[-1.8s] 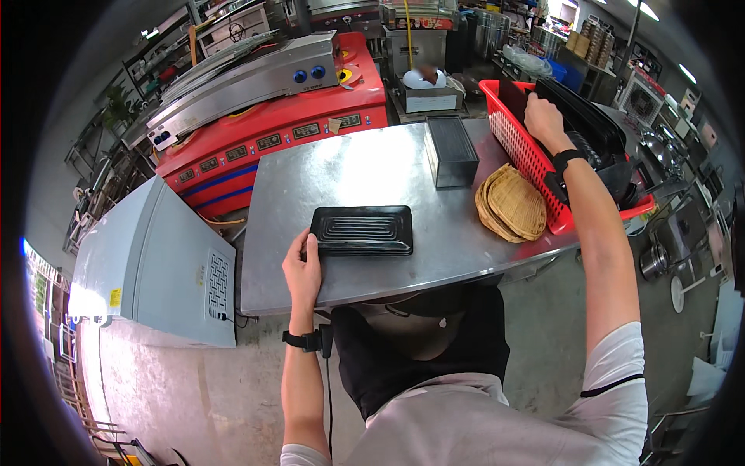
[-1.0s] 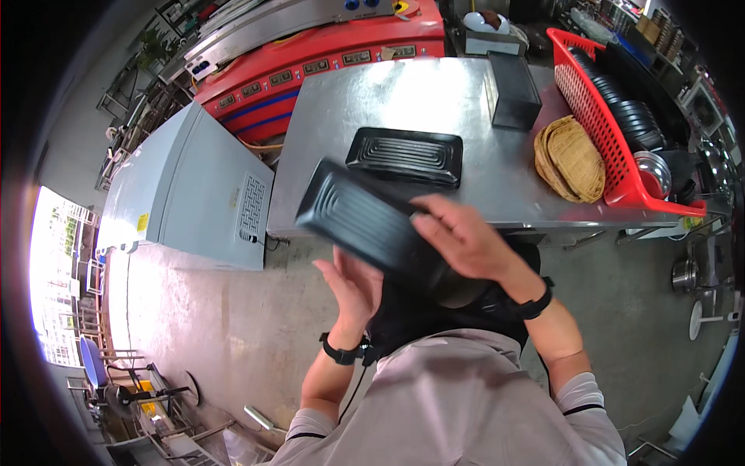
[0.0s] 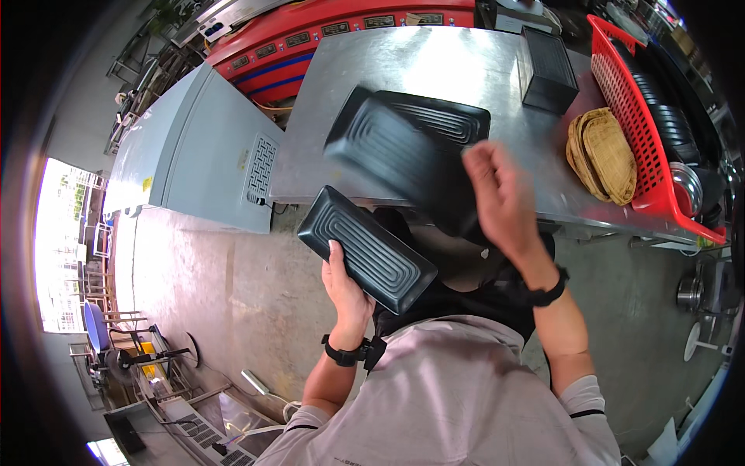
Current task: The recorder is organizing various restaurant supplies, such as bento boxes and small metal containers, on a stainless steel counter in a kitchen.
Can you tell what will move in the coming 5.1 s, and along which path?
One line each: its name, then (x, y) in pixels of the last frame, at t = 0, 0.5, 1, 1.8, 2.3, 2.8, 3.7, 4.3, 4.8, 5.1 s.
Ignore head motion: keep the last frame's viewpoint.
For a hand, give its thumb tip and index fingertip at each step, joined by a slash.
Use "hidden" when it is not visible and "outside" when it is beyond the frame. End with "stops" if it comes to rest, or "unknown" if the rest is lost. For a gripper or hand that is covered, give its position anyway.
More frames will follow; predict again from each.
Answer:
black rectangular plate: (405, 161) (427, 114) (425, 120) (421, 119) (421, 119) hidden hidden hidden hidden hidden
black rectangular plate: (367, 250) (359, 252) (356, 255) (355, 261) (356, 242) (408, 137) (424, 117) (429, 118) stops
left hand: (329, 240)/(346, 231) (325, 245)/(341, 236) (321, 248)/(337, 238) (320, 254)/(336, 246) (326, 257)/(332, 235) (348, 146)/(342, 137) (355, 100)/(358, 92) (361, 107)/(367, 95) (360, 106)/(363, 97) (366, 108)/(365, 97)
right hand: (470, 155)/(473, 158) (466, 90)/(472, 100) (456, 103)/(468, 96) (439, 161)/(450, 85) (404, 301)/(410, 212) (455, 190)/(467, 104) (455, 168)/(470, 86) (456, 160)/(479, 87) (458, 167)/(479, 89) (460, 166)/(476, 94)

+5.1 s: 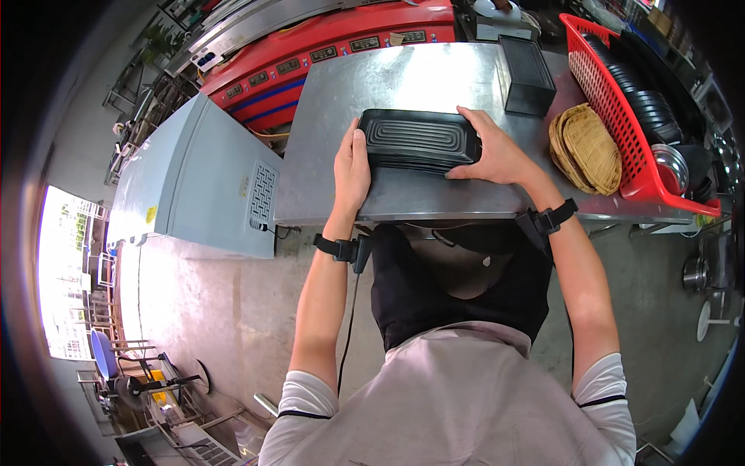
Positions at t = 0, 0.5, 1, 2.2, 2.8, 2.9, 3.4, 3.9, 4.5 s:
stack of black rectangular plates: (418, 142) (420, 144) (387, 98) (336, 88) stops
black rectangular plate: (418, 135) (420, 138) (387, 93) (334, 81) stops
left hand: (358, 130)/(357, 119) (360, 133)/(356, 121) (358, 136)/(341, 123) (349, 139)/(338, 125) (347, 139)/(340, 126) (346, 139)/(341, 126) (341, 140)/(336, 127) (341, 139)/(340, 129) (343, 139)/(344, 129)
right hand: (451, 177)/(460, 107) (456, 185)/(444, 117) (404, 135)/(416, 83) (350, 123)/(351, 87) (645, 55)/(654, 64) (674, 77)/(682, 84) (681, 125)/(683, 117) (664, 182)/(671, 149) (659, 172)/(664, 148)

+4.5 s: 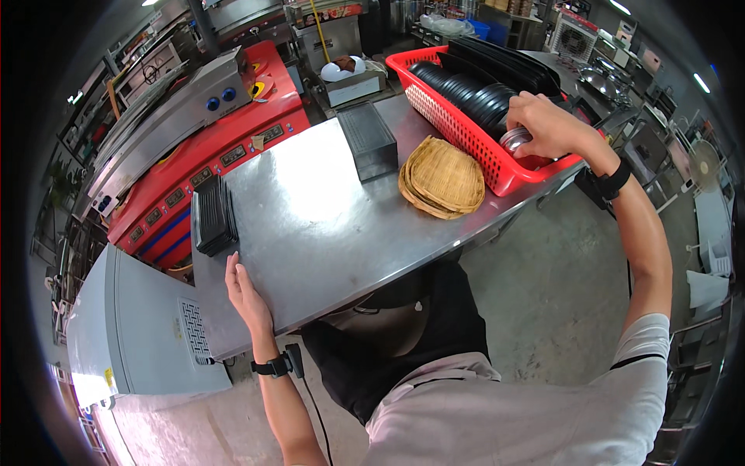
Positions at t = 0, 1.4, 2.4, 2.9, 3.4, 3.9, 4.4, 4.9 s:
stack of small steel dishes: (519, 141) (337, 366) (347, 373) (340, 373) (321, 372) (323, 376) stops
small steel dish: hidden hidden hidden hidden (343, 280) (326, 256) (321, 271) (321, 271)
small steel dish: hidden hidden hidden (367, 373) (366, 260) (340, 242) (341, 212) (335, 239)
left hand: (237, 267)/(236, 256) (288, 364)/(327, 326) (326, 396)/(348, 328) (326, 392)/(345, 327) (272, 380)/(309, 332) (276, 382)/(310, 337) stops
right hand: (522, 155)/(517, 131) (367, 382)/(360, 359) (368, 342)/(363, 331) (373, 340)/(370, 332) (383, 242)/(385, 237) (353, 227)/(360, 223) (355, 198)/(356, 200) (345, 218)/(350, 209)

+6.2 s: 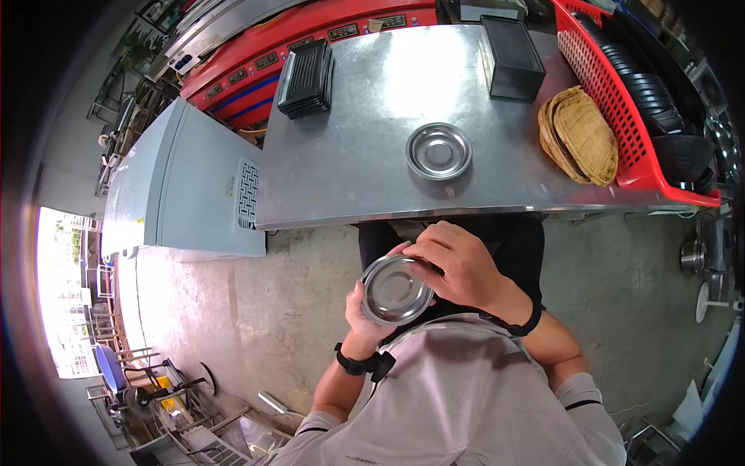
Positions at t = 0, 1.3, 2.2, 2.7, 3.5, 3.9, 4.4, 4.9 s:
stack of small steel dishes: (397, 290) (400, 312) (402, 306) (399, 303) (394, 299) (392, 299) (396, 296) (413, 302)
small nested steel dishes: hidden hidden (523, 236) (480, 225) (444, 134) (436, 147) (423, 152) (423, 152)
left hand: (352, 280)/(403, 246) (355, 303)/(409, 266) (372, 309)/(419, 262) unknown
right hand: (409, 269)/(407, 252) (414, 290)/(417, 280) (526, 195)/(492, 209) (491, 199)/(478, 196) (466, 114)/(473, 121) (459, 125)/(467, 117) (444, 203)/(443, 184) (422, 284)/(419, 270)

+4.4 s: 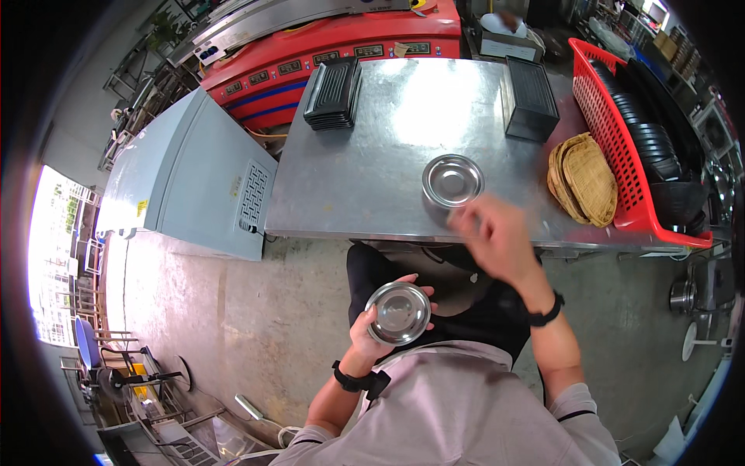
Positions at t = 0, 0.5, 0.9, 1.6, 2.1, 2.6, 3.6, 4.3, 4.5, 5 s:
stack of small steel dishes: (398, 313) (414, 321) (414, 320) (413, 321) (411, 322) (403, 312) (403, 314) stops
small nested steel dishes: hidden hidden hidden hidden hidden (467, 279) (486, 257) (480, 198) (462, 175) (457, 176)
left hand: (371, 305)/(415, 275) (380, 309)/(428, 301) (379, 301)/(429, 296) (381, 302)/(428, 288) (390, 314)/(428, 289) (379, 301)/(426, 279) (378, 304)/(425, 280) unknown
right hand: (455, 231)/(456, 213) (424, 305)/(423, 292) (427, 303)/(425, 292) (429, 300)/(430, 290) (427, 305)/(429, 295) (500, 263)/(500, 261) (526, 244)/(530, 235) (507, 186)/(509, 185) (488, 160)/(491, 161) (479, 159)/(490, 152)

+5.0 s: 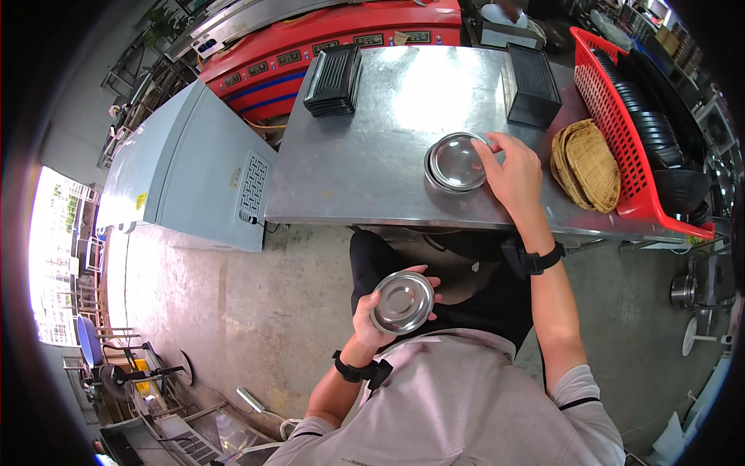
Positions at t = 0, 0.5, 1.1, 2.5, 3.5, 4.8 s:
stack of small steel dishes: (402, 303) (407, 302) (415, 311) (426, 299) (408, 284) (384, 179)
small nested steel dishes: hidden hidden hidden hidden (431, 300) (487, 260)
left hand: (375, 289)/(423, 266) (380, 288)/(428, 266) (394, 301)/(431, 281) (409, 334)/(427, 276) (368, 286)/(412, 271) (367, 166)/(365, 164)
right hand: (482, 143)/(492, 137) (488, 160)/(494, 147) (427, 294)/(425, 277) (446, 278)/(453, 273) (455, 275)/(458, 268) (515, 248)/(518, 244)

